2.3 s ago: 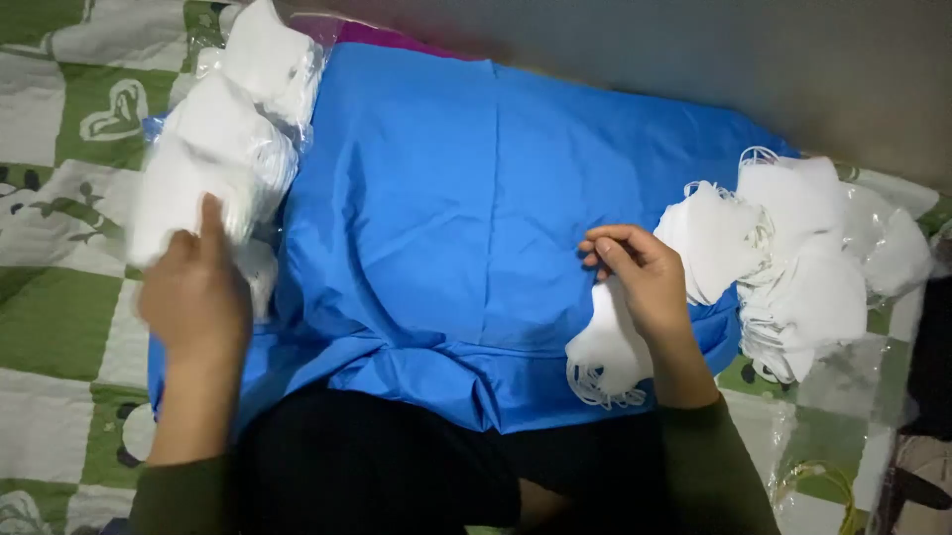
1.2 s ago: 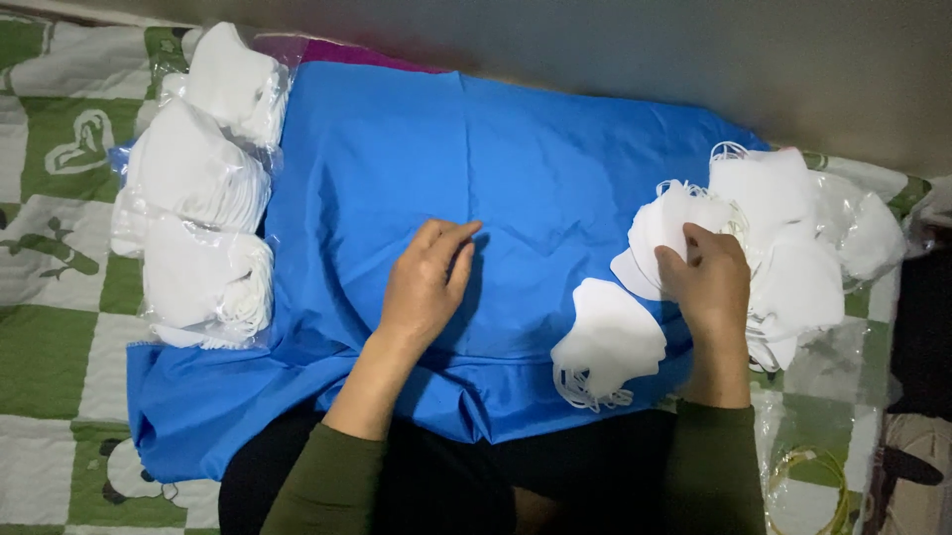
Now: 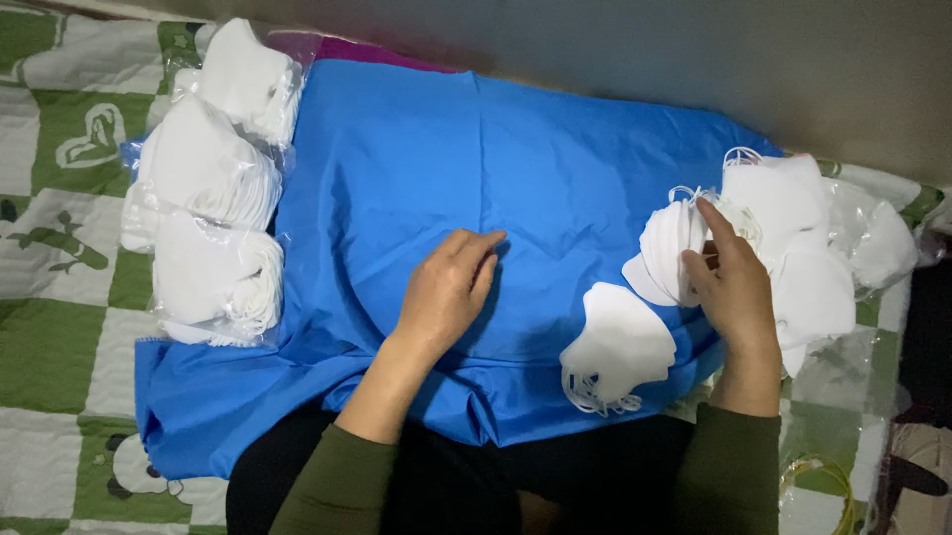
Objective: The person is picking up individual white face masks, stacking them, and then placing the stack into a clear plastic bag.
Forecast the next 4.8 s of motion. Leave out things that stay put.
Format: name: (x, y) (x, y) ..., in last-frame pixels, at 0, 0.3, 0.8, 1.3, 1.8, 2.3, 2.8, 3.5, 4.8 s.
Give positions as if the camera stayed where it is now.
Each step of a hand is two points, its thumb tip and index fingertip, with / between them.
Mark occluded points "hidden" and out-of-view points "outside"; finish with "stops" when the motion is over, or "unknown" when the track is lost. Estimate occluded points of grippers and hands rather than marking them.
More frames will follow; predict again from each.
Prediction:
white folded face mask: (702, 238) (707, 238) (615, 265) (529, 233) (528, 232) (531, 234) (531, 234) (531, 234) hidden
white folded face mask: hidden hidden hidden (708, 245) (708, 245) (691, 234) (692, 237) (744, 241) (534, 231)
left hand: (490, 259)/(500, 236) (491, 261)/(499, 235) (511, 271)/(493, 194) (458, 234)/(452, 205) (453, 231)/(447, 207) (459, 227)/(447, 204) (459, 231)/(456, 206) (480, 237)/(475, 204) (453, 232)/(453, 206)
right hand: (690, 253)/(707, 206) (686, 254)/(709, 215) (653, 298)/(656, 266) (560, 253)/(560, 217) (560, 253)/(565, 221) (667, 257)/(709, 221) (668, 259)/(707, 223) (762, 268)/(777, 242) (572, 243)/(566, 216)

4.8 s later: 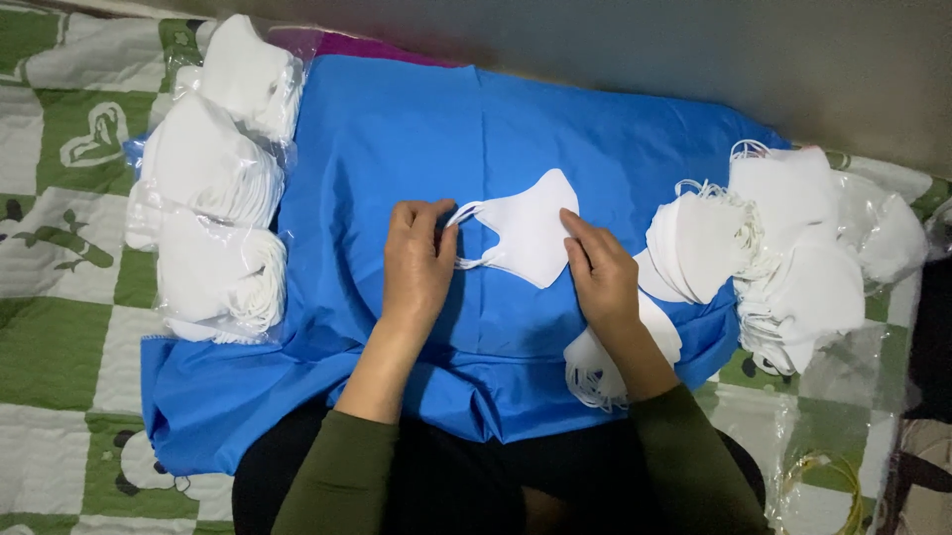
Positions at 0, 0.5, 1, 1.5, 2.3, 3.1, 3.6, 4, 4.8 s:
white folded face mask: (710, 242) (710, 242) (691, 229) (690, 232) (699, 255) (549, 237) (538, 227) stops
left hand: (451, 231)/(451, 204) (450, 231)/(450, 207) (460, 225)/(462, 205) (462, 230)/(467, 209) (466, 234)/(468, 207) (489, 234)/(458, 189) (459, 225)/(458, 213) (454, 227)/(453, 210) (455, 235)/(453, 204)
right hand: (570, 241)/(564, 214) (574, 240)/(578, 207) (659, 260)/(701, 216) (660, 262)/(694, 224) (717, 265)/(718, 232) (593, 241)/(602, 200) (580, 231)/(586, 198) (573, 232)/(565, 208) (566, 238)/(566, 203)

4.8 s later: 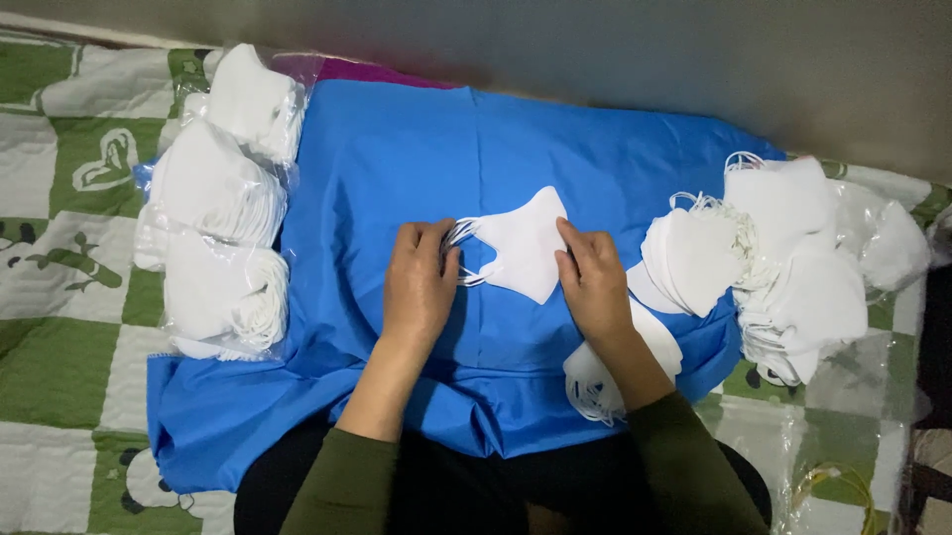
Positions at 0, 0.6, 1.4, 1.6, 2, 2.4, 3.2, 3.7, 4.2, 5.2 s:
white folded face mask: (701, 259) (682, 248) (679, 245) (682, 247) (683, 267) (731, 258) (537, 247) (530, 243) stops
right hand: (561, 254)/(560, 220) (666, 266)/(699, 229) (651, 275)/(679, 235) (665, 278)/(679, 246) (692, 268)/(691, 250) (755, 256)/(763, 253) (587, 246)/(578, 222) (579, 250)/(562, 228) (608, 244)/(612, 216) (677, 270)/(681, 243)

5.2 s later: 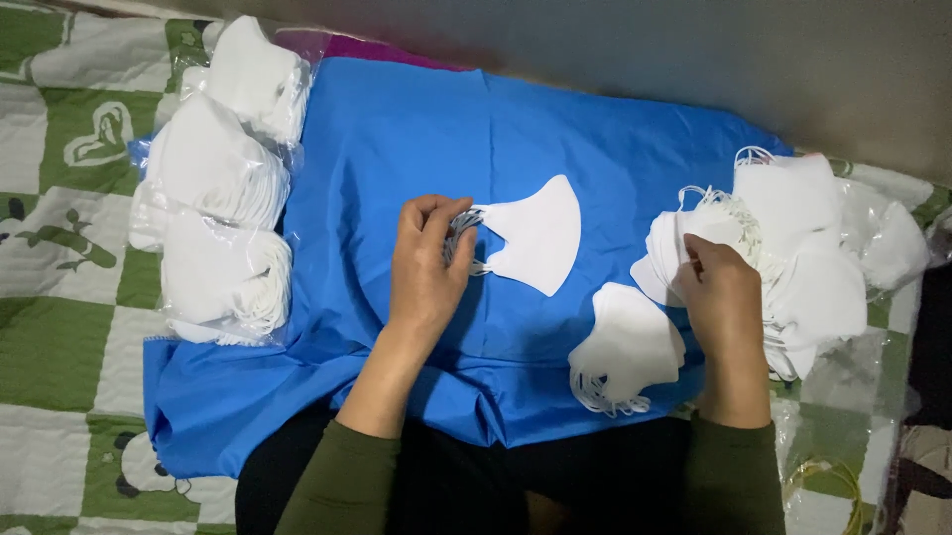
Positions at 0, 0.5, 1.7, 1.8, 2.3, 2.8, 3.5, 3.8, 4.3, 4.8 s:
white folded face mask: (698, 241) (650, 270) (540, 233) (539, 234) (539, 234) (539, 234) (539, 234) (539, 234) hidden hidden
white folded face mask: hidden hidden (703, 258) (703, 258) (703, 258) (688, 241) (714, 260) (650, 300) (558, 239) (540, 232)
left hand: (469, 230)/(468, 202) (513, 258)/(508, 206) (461, 228)/(463, 208) (459, 229)/(462, 210) (459, 228)/(457, 208) (461, 223)/(468, 205) (471, 231)/(472, 206) (531, 290)/(515, 196) (485, 240)/(481, 203) (465, 230)/(468, 212)
right hand: (686, 264)/(691, 236) (687, 286)/(699, 246) (583, 238)/(566, 221) (579, 242)/(563, 220) (583, 248)/(580, 215) (655, 270)/(687, 224) (725, 268)/(730, 252) (709, 292)/(712, 271) (609, 247)/(618, 208) (585, 238)/(578, 213)

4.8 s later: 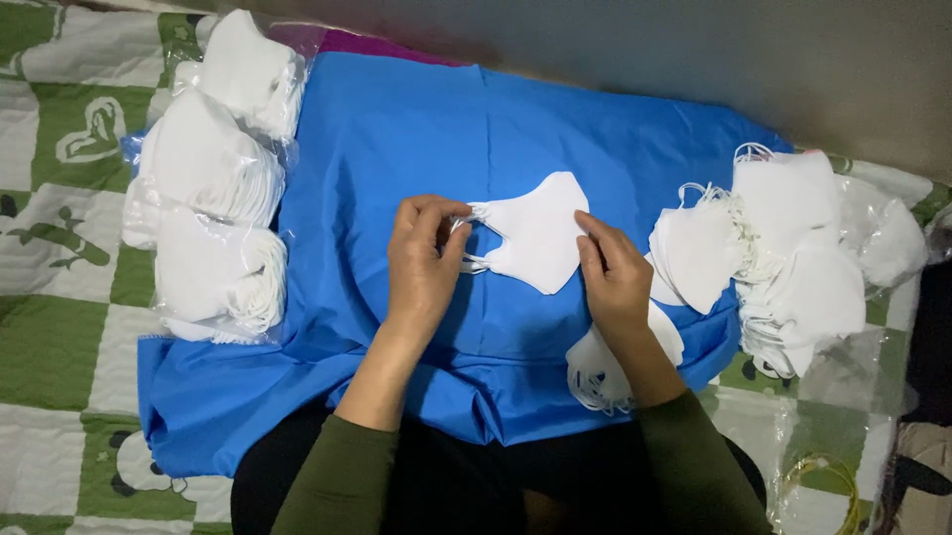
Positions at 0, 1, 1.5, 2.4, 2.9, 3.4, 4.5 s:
white folded face mask: (698, 257) (684, 243) (688, 246) (638, 273) (557, 233) (540, 228) (545, 207)
left hand: (466, 230)/(469, 212) (469, 241)/(470, 228) (472, 243)/(471, 226) (528, 269)/(494, 179) (478, 234)/(480, 209) (461, 227)/(462, 202) (465, 227)/(462, 201)
right hand: (586, 238)/(579, 214) (667, 275)/(705, 227) (667, 285)/(695, 233) (694, 288)/(689, 284) (601, 249)/(613, 205) (581, 238)/(570, 215) (661, 282)/(685, 224)

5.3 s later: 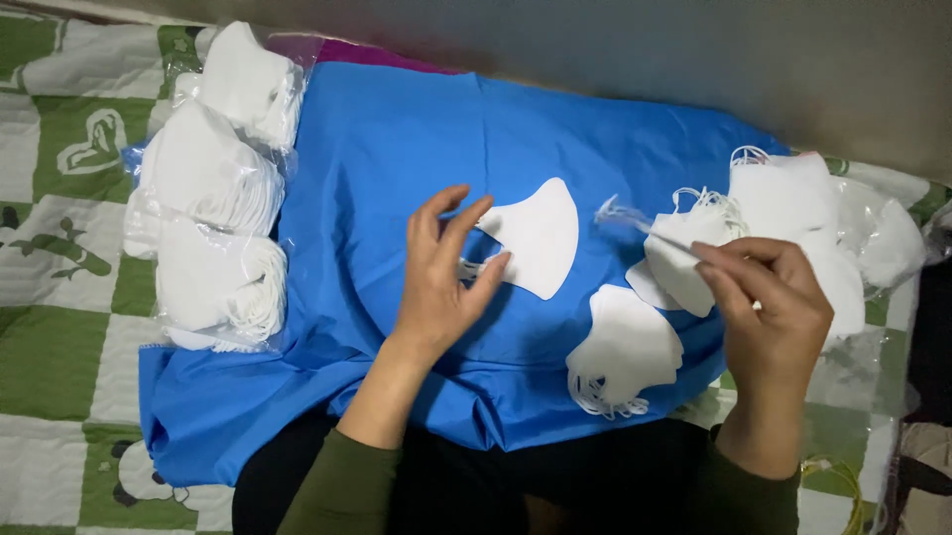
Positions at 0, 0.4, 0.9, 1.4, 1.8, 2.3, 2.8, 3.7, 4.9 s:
white folded face mask: (677, 244) (575, 261) (543, 238) (537, 240) (536, 239) (536, 239) (536, 239) (536, 239) hidden
white folded face mask: hidden (696, 259) (696, 259) (696, 259) (696, 259) (678, 248) (687, 263) (569, 259) (535, 241)
left hand: (505, 256)/(491, 200) (504, 265)/(504, 229) (465, 238)/(465, 217) (457, 232)/(457, 211) (461, 239)/(455, 211) (464, 231)/(457, 209) (467, 237)/(458, 208) (490, 250)/(490, 217) (458, 245)/(467, 216)
right hand: (699, 270)/(705, 243) (622, 266)/(618, 246) (583, 246)/(575, 221) (575, 248)/(558, 226) (583, 246)/(583, 216) (662, 284)/(698, 235) (696, 294)/(693, 260) (617, 260)/(620, 226) (570, 254)/(557, 225)

